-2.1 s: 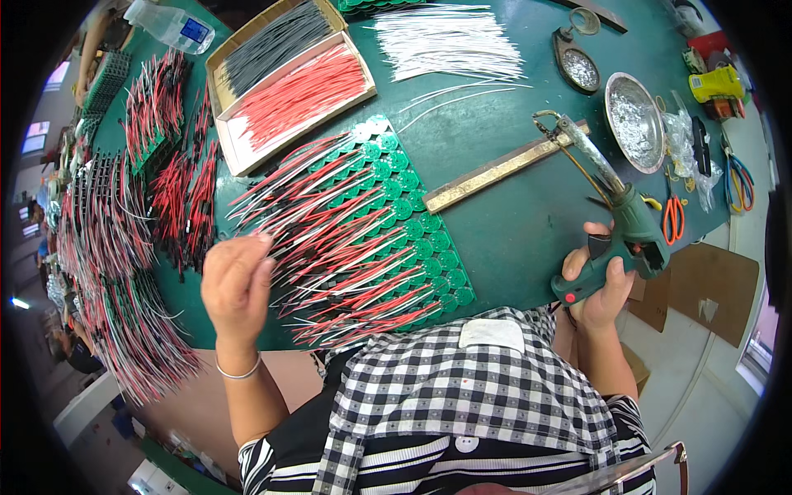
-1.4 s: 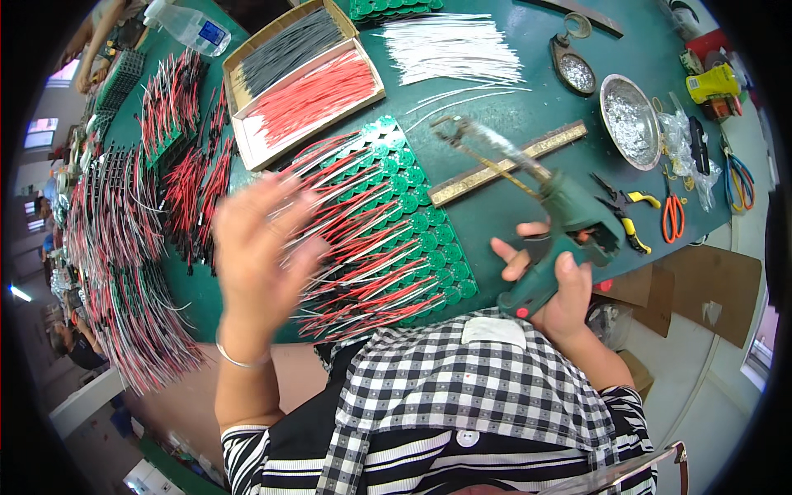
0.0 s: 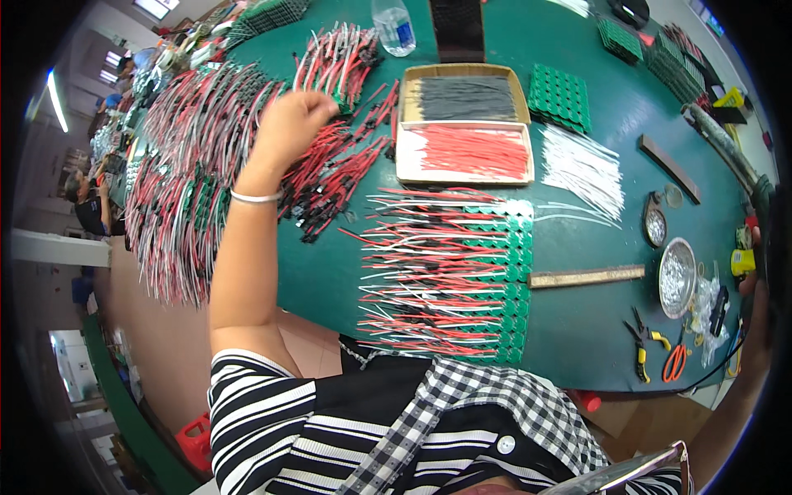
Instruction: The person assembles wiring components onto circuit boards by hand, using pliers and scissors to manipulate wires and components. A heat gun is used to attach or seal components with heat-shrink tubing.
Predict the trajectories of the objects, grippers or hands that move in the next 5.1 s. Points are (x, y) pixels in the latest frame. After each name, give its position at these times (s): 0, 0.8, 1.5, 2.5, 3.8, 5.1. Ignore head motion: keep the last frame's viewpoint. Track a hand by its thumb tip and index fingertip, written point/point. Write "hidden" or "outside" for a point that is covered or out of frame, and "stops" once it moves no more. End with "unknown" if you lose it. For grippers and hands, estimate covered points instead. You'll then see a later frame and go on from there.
green soldering gun: hidden (674, 268) (658, 256) (650, 264) (654, 256) (583, 293)
red and black connector lead: hidden hidden (346, 160) (354, 201) (496, 205) (475, 192)
left hand: (333, 108)/(329, 107) (345, 135)/(343, 140) (334, 169)/(333, 171) (348, 250)/(359, 242) (473, 214)/(485, 203) (492, 227)/(508, 213)
right hand: (756, 279)/(756, 266) (659, 300)/(664, 271) (649, 290)/(653, 260) (638, 298)/(644, 266) (650, 290)/(643, 258) (576, 315)/(578, 296)

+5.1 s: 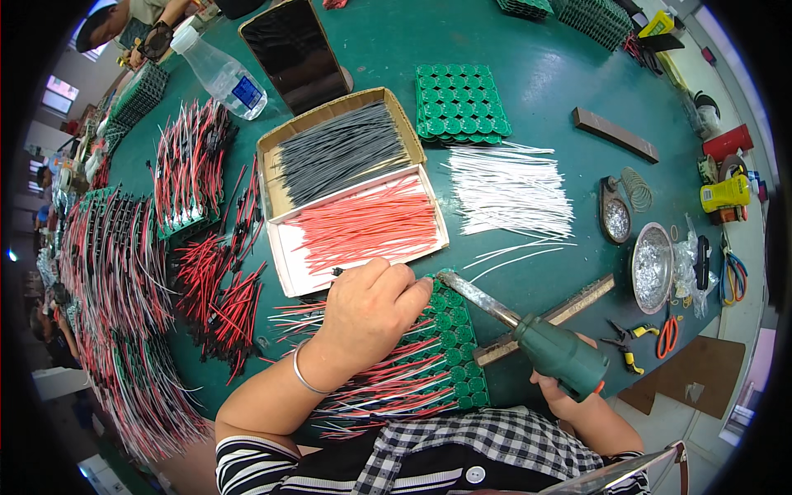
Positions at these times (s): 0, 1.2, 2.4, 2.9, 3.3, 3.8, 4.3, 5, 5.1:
green soldering gun: (540, 342) (547, 333) (546, 365) (539, 361) (552, 362) (541, 362) (564, 361) (557, 374) (555, 375)
red and black connector lead: (377, 272) (375, 272) (384, 281) (384, 281) (385, 281) (388, 281) (387, 282) (379, 292) (379, 292)
left hand: (410, 304)/(424, 285) (409, 302)/(421, 281) (417, 314)/(425, 306) (418, 315)/(428, 306) (417, 313)/(427, 304) (420, 313)/(427, 306) (418, 313)/(427, 304) (415, 341)/(432, 331) (417, 336)/(432, 325)
right hand: (537, 371)/(535, 344) (535, 374)/(531, 354) (530, 399)/(529, 368) (528, 392)/(526, 370) (535, 395)/(528, 383) (531, 395)/(532, 367) (540, 391)/(534, 377) (541, 400)/(537, 387) (539, 403)/(533, 388)

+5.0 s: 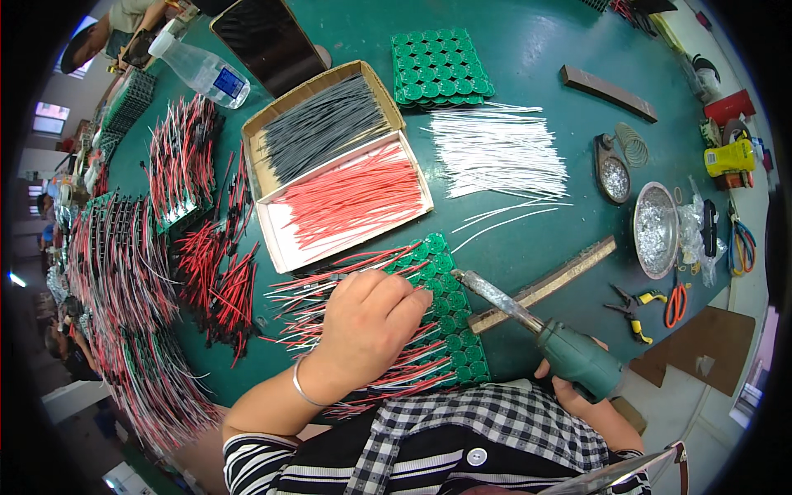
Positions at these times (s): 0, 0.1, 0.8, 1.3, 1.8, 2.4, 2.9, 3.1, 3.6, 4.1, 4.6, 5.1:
green soldering gun: (559, 343) (558, 344) (552, 348) (546, 347) (556, 346) (546, 343) (555, 344) (550, 344) (592, 323) (598, 301) stops
red and black connector lead: hidden hidden hidden hidden hidden hidden hidden hidden hidden hidden (179, 263) (166, 273)
left hand: (409, 311)/(425, 300) (411, 306)/(424, 293) (419, 304)/(427, 296) (421, 305)/(430, 295) (421, 303)/(428, 297) (417, 298)/(426, 293) (417, 301)/(427, 292) (420, 306)/(434, 294) (426, 309)/(433, 293) (216, 286)/(205, 285) (195, 271)/(190, 265) (171, 266)/(167, 264)
right hand: (544, 371)/(539, 357) (542, 374)/(535, 358) (541, 376)/(534, 361) (540, 373)/(536, 357) (540, 374)/(534, 359) (534, 376)/(531, 359) (541, 376)/(535, 363) (537, 374)/(533, 360) (576, 366)/(569, 324) (585, 344)/(581, 306) stops

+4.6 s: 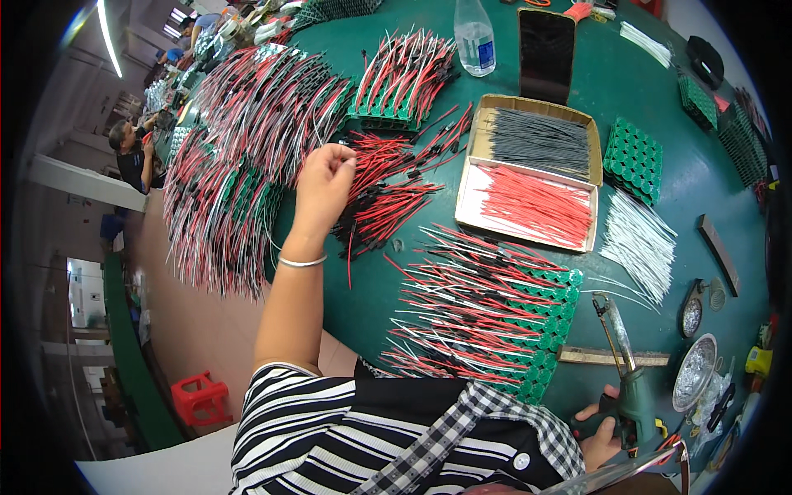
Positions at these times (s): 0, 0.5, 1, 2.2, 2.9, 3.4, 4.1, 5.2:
green soldering gun: (636, 391) (633, 394) (600, 417) (593, 421) (580, 419) (587, 424) (597, 439) (561, 439)
red and black connector lead: (348, 148) (335, 146) (536, 303) (532, 301) (535, 301) (536, 301) (540, 313) (535, 317)
left hand: (358, 165)/(356, 158) (344, 145)/(340, 141) (521, 328)/(540, 319) (523, 326)/(536, 323) (524, 325)/(538, 323) (524, 324)/(539, 321) (525, 321)/(536, 320) (524, 338)/(528, 336)
right hand: (612, 416)/(623, 391) (609, 418)/(623, 391) (576, 431)/(581, 414) (576, 429)/(568, 429) (559, 436)/(564, 423) (559, 437)/(565, 424) (566, 461)/(583, 432) (534, 454)/(544, 439)

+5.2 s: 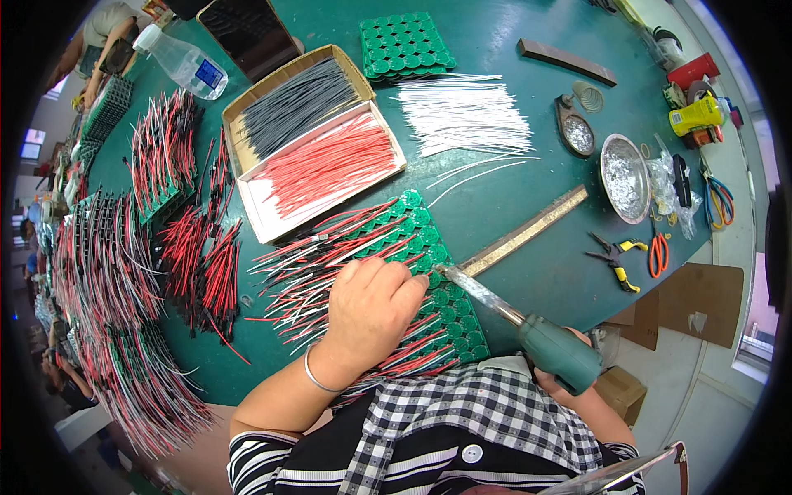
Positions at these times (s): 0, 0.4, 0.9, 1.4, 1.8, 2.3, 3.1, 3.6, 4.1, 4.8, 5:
green soldering gun: (541, 339) (540, 341) (534, 337) (537, 237) (557, 218) (603, 216) (601, 250) (598, 270) (599, 281) (633, 282) (622, 275)
red and black connector lead: hidden hidden hidden hidden hidden hidden (199, 275) (328, 319) (297, 285) (446, 238) (450, 257)
left hand: (416, 289)/(415, 286) (416, 287)/(418, 284) (417, 285)/(418, 283) (417, 287)/(417, 282) (431, 282)/(423, 282) (237, 350)/(238, 341) (195, 280)/(186, 280) (323, 332)/(327, 327) (287, 288)/(286, 277) (424, 239)/(429, 234) (440, 256)/(437, 248)
right hand: (527, 370)/(525, 351) (532, 369)/(528, 350) (525, 367)/(529, 343) (546, 303)/(524, 234) (547, 278)/(530, 212) (598, 262)/(583, 204) unknown

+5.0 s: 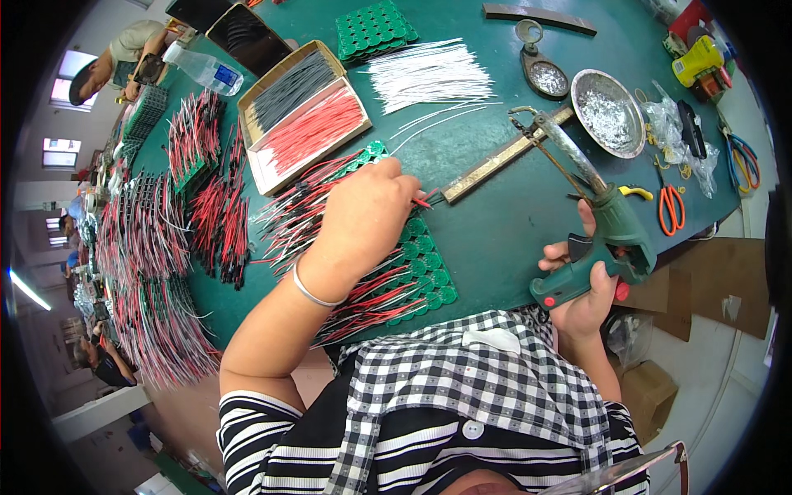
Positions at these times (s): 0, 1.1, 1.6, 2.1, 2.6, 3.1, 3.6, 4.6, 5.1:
green soldering gun: (613, 217) (609, 245) (441, 117) (458, 150) (561, 288) (528, 300) (539, 297) (526, 297) (540, 295)
green circuit board panel with attached wires: (375, 163) (373, 187) stops
red and black connector lead: (418, 202) (346, 186) (291, 263) (333, 222) (382, 226) (381, 226) (376, 222) (382, 220) (384, 219)
left hand: (408, 201)/(406, 194) (363, 176)/(368, 171) (325, 239)/(333, 239) (323, 236)/(328, 209) (388, 255)/(394, 237) (391, 255)/(398, 239) stops
right hand: (604, 258)/(594, 208) (599, 287)/(600, 240) (453, 175)/(444, 132) (459, 206)/(453, 160) (541, 326)/(539, 295) (519, 334)/(519, 313) (520, 317)/(520, 303) (520, 330)/(515, 311) (520, 320)/(514, 309)

